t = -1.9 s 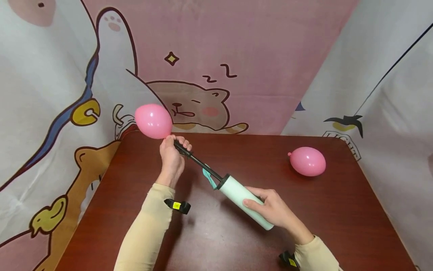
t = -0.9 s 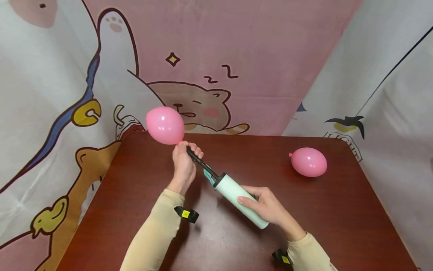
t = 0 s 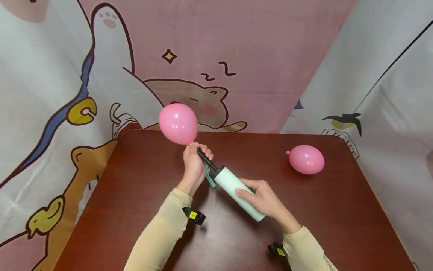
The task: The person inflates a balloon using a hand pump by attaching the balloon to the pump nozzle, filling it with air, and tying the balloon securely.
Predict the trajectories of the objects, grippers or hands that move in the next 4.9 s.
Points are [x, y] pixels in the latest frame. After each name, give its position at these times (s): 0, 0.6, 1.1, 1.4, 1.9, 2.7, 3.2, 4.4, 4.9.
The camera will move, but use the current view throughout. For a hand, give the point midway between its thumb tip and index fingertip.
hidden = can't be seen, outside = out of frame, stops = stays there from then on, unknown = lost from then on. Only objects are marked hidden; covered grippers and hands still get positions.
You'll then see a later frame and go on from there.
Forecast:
pink balloon: [179, 123] [153, 120] [179, 124] [154, 117] [179, 119] [188, 126] [190, 128] [203, 136] [215, 139]
mint green hand pump: [234, 190] [238, 196] [227, 188] [234, 196] [227, 189] [229, 195] [233, 197] [266, 183] [269, 179]
left hand: [200, 144] [183, 140] [199, 146] [184, 139] [202, 145] [208, 148] [207, 147] [209, 161] [218, 165]
right hand: [241, 188] [244, 195] [234, 187] [241, 194] [229, 181] [222, 180] [225, 185] [268, 169] [272, 161]

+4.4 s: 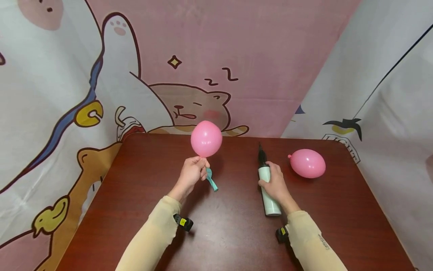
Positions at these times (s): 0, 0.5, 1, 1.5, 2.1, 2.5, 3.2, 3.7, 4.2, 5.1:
pink balloon: [206, 139] [217, 142] [233, 145] [241, 146] [230, 151] [229, 148] [236, 143] [233, 143] [238, 144] [227, 151]
left hand: [212, 163] [221, 167] [234, 170] [240, 176] [234, 178] [234, 178] [235, 174] [236, 169] [233, 173] [225, 169]
right hand: [269, 172] [273, 164] [242, 164] [239, 158] [250, 157] [244, 158] stops

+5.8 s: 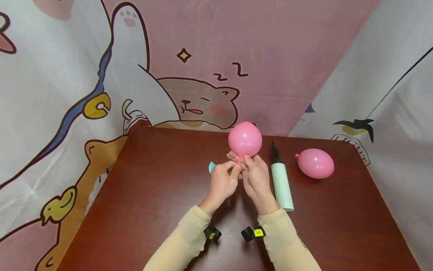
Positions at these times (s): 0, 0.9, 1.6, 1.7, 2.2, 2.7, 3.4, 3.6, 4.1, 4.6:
left hand: [246, 168] [242, 163] [238, 166] [240, 168] [243, 166] [239, 163] [241, 165] [240, 165] [239, 164] [237, 163]

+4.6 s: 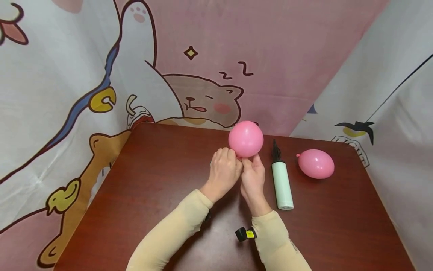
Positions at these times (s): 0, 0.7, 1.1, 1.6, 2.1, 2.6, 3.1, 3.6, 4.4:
pink balloon: [246, 139] [254, 141] [258, 141] [255, 143] [253, 141] [254, 140] [252, 139] [246, 141] [244, 140]
left hand: [240, 160] [248, 164] [249, 164] [246, 159] [247, 160] [244, 160] [244, 159] [243, 163] [238, 162]
right hand: [249, 151] [249, 151] [251, 151] [250, 155] [249, 155] [248, 153] [249, 154] [244, 158] [242, 158]

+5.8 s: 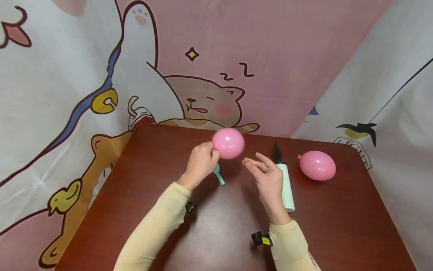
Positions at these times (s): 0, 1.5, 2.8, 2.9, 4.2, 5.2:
pink balloon: [228, 143] [253, 158] [248, 163] [246, 165] [194, 145] [177, 135]
left hand: [219, 156] [234, 174] [241, 168] [242, 168] [192, 148] [176, 144]
right hand: [253, 159] [267, 156] [257, 164] [255, 164] [266, 171] [284, 172]

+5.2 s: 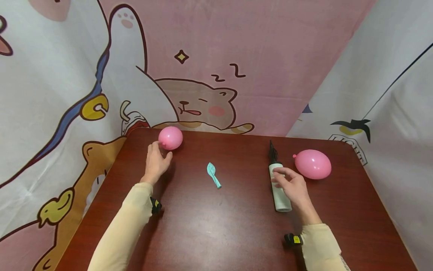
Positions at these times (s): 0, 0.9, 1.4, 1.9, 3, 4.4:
mint green hand pump: [278, 182] [278, 182] [274, 180] [260, 182] [240, 195] [237, 189]
teal uninflated balloon: [213, 174] [213, 174] [212, 168] [212, 164] [214, 149] [212, 144]
left hand: [170, 148] [209, 172] [222, 183] [218, 170] [221, 149] [223, 149]
right hand: [279, 172] [286, 174] [281, 174] [267, 177] [246, 193] [243, 183]

